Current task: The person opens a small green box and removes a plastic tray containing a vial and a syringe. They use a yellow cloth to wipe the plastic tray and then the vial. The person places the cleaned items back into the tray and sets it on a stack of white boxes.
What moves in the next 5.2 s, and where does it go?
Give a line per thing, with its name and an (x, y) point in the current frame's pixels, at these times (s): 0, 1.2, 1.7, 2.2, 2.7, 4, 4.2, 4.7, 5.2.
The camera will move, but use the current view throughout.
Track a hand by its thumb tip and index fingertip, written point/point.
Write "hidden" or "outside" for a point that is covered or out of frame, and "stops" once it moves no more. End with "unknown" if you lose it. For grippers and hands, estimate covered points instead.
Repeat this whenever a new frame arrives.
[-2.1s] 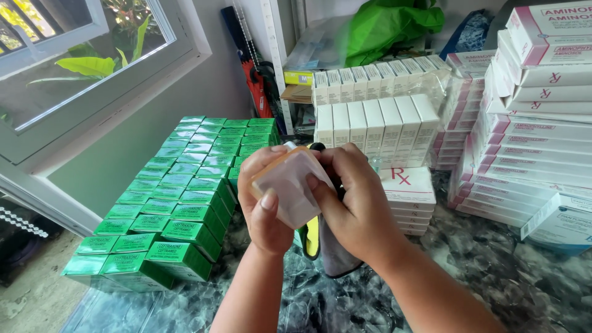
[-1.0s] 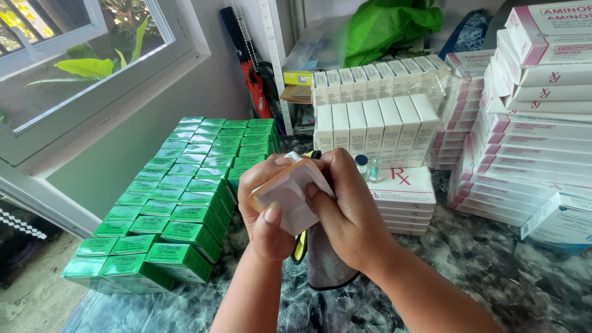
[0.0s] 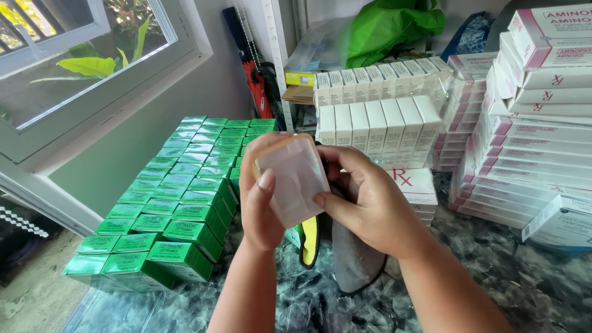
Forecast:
translucent plastic tray: (292, 181) (310, 188) (299, 186) (289, 172) (294, 174) (308, 181) (303, 180) (306, 184) (310, 186)
yellow and grey cloth: (347, 242) (344, 225) (324, 233) (392, 212) (345, 239) (354, 235) (343, 245) (358, 265) (365, 259)
left hand: (271, 174)/(281, 137) (294, 184)/(316, 147) (278, 179)/(298, 146) (252, 158)/(271, 127) (268, 158)/(287, 130) (278, 153)/(306, 135) (283, 158)/(305, 138) (288, 160)/(307, 139) (287, 157)/(317, 142)
right hand: (315, 199)/(315, 159) (332, 181)/(337, 127) (315, 192)/(313, 157) (370, 145)/(375, 136) (319, 197)/(300, 159) (338, 178)/(316, 155) (334, 200)/(313, 175) (339, 213)/(317, 200) (336, 203)/(324, 175)

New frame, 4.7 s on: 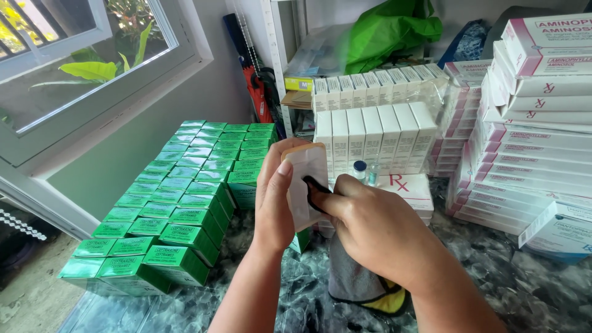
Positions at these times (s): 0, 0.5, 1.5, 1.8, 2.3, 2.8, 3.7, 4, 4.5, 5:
translucent plastic tray: (304, 188) (308, 190) (307, 188) (307, 192) (304, 188) (306, 192) (308, 190) (299, 190) (299, 191) (308, 206)
yellow and grey cloth: (356, 268) (362, 263) (348, 251) (323, 236) (327, 255) (346, 244) (344, 245) (343, 242) (330, 258) (342, 257)
left hand: (287, 165)/(305, 144) (285, 162)/(315, 147) (275, 151)/(312, 144) (286, 157)/(323, 151) (278, 154)/(315, 150) (274, 155)/(309, 147) (282, 154)/(317, 149) (268, 150)/(306, 149) (274, 155)/(307, 151) (290, 162)/(326, 164)
right hand: (337, 217)/(316, 204) (333, 207)/(322, 179) (334, 189)/(326, 162) (321, 201)/(303, 165) (325, 198)/(296, 166) (338, 176)/(322, 150) (333, 196)/(306, 185) (336, 191)/(310, 179) (321, 209)/(295, 189) (319, 197)/(301, 186)

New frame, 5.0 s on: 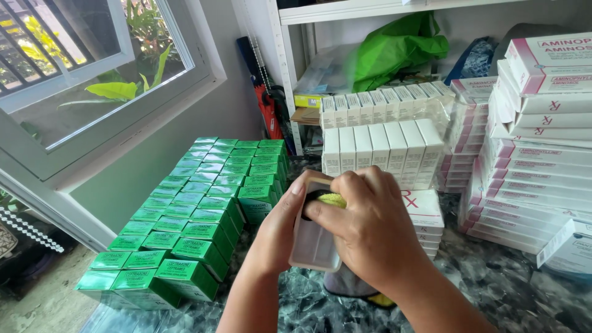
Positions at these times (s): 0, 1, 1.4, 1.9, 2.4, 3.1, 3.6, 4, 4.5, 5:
translucent plastic tray: (317, 225) (327, 225) (333, 233) (335, 231) (335, 234) (337, 233) (336, 230) (335, 227) (334, 225) (330, 219)
yellow and grey cloth: (350, 277) (360, 263) (369, 274) (372, 278) (375, 279) (378, 276) (379, 274) (376, 270) (377, 268) (360, 261)
left hand: (300, 182)/(335, 184) (304, 183)/(338, 188) (318, 195)/(346, 195) (317, 190)/(345, 191) (315, 192)/(338, 178) (320, 193)/(345, 188) (320, 189)/(345, 181) (319, 187)/(344, 181) (315, 185)/(336, 176) (314, 180)/(338, 178)
right hand: (328, 217)/(310, 206) (351, 204)/(341, 202) (330, 197)/(354, 196) (329, 197)/(353, 195) (330, 200)/(354, 197) (333, 202)/(356, 195) (333, 198)/(355, 192) (335, 195)/(354, 189) (333, 195)/(350, 188) (330, 186)/(345, 180)

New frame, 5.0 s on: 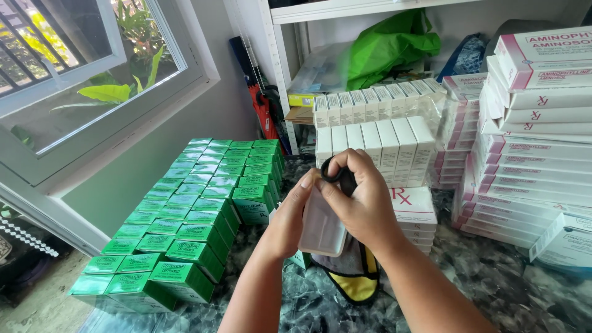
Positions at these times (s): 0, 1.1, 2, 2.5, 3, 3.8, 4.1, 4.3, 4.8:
translucent plastic tray: (323, 216) (325, 215) (299, 176) (295, 180) (322, 185) (299, 179) (308, 193) (315, 193) (317, 191)
yellow and grey cloth: (352, 256) (357, 259) (340, 255) (382, 252) (405, 253) (369, 266) (403, 261) (428, 259) (465, 250)
folded paper leaflet: hidden hidden hidden (323, 206) (323, 206) (322, 207) (349, 216) (388, 201) (428, 182)
left hand: (306, 178)/(330, 175) (306, 178)/(331, 174) (262, 160)/(286, 136) (267, 166)/(265, 140) (310, 179)/(303, 168) (297, 187)/(277, 182) (303, 196)/(284, 192) (310, 195)/(289, 195) (314, 209)/(306, 203)
right hand: (321, 183)/(336, 177) (325, 183)/(340, 178) (306, 225)/(309, 201) (339, 218)/(359, 205) (380, 213)/(366, 196) (339, 215)/(326, 207) (361, 219)/(357, 214) (393, 203)/(390, 198) (436, 176)/(437, 172)

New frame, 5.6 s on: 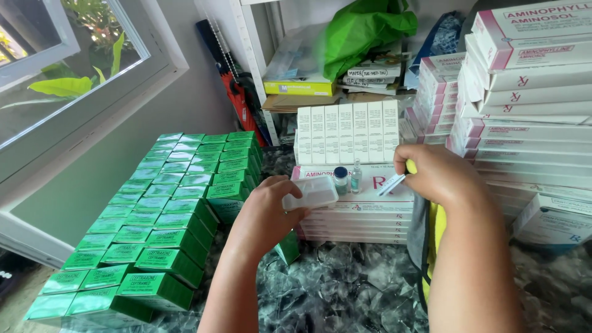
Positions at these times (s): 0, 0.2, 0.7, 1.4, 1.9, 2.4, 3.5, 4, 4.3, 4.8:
yellow and grey cloth: (428, 231) (427, 238) (422, 207) (422, 200) (423, 172) (430, 185) (427, 187) (429, 196) (423, 203) (427, 194)
wrapped pack of white boxes: (348, 133) (348, 133) (348, 133) (347, 130) (359, 91) (365, 122) (357, 132) (357, 138) (354, 145) (353, 141)
left hand: (307, 215)/(296, 197) (308, 212)/(298, 192) (293, 169)/(282, 152) (316, 114)/(307, 133) (316, 99)/(306, 97) (320, 124)/(309, 104) (311, 155)/(315, 128) (307, 159)/(315, 128) (304, 160)/(300, 127) (297, 152)/(305, 127)
right hand: (404, 183)/(403, 173) (411, 195)/(402, 178) (415, 135)/(423, 118) (379, 124)/(395, 126) (397, 100)/(412, 78) (399, 137)/(426, 96) (389, 136)/(399, 104) (388, 142)/(394, 118) (382, 148)/(386, 127) (394, 154)/(407, 116)

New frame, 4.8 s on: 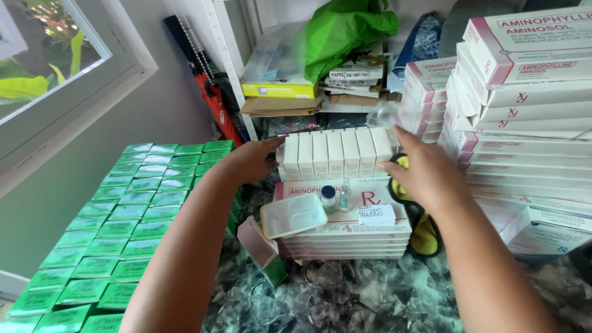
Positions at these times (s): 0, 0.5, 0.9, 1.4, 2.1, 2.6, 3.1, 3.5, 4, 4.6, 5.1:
translucent plastic tray: (293, 216) (293, 216) (299, 217) (282, 207) hidden hidden hidden hidden hidden hidden hidden
yellow and grey cloth: (415, 211) (444, 218) (406, 259) (406, 266) (404, 264) (402, 268) (389, 276) (389, 287) (389, 269) (335, 253) (330, 261)
blue-capped glass vial: (328, 199) (328, 199) (328, 199) (328, 199) (328, 199) (327, 204) (328, 217) (333, 222) (315, 210) (311, 209) hidden
small clear glass ampoule: (345, 196) (345, 196) (345, 196) (345, 196) (345, 196) (345, 196) (345, 196) (350, 198) (356, 201) hidden hidden
left hand: (277, 165)/(285, 137) (293, 196)/(294, 160) (291, 240)/(293, 190) (297, 226)/(266, 204) (337, 222)/(307, 184) (334, 213)/(316, 203) (332, 226)/(319, 213) (335, 230)/(321, 219) (328, 223)/(306, 213) (320, 213)/(318, 201) (308, 208)/(316, 203)
right hand: (380, 168)/(392, 127) (411, 150)/(428, 125) (374, 196)/(385, 172) (368, 204)/(376, 176) (369, 204)/(372, 171) (368, 207)/(372, 174) (369, 211)/(376, 193) (359, 260)/(337, 222) (358, 210)/(352, 180) (304, 198)/(305, 179) (292, 197)/(297, 184)

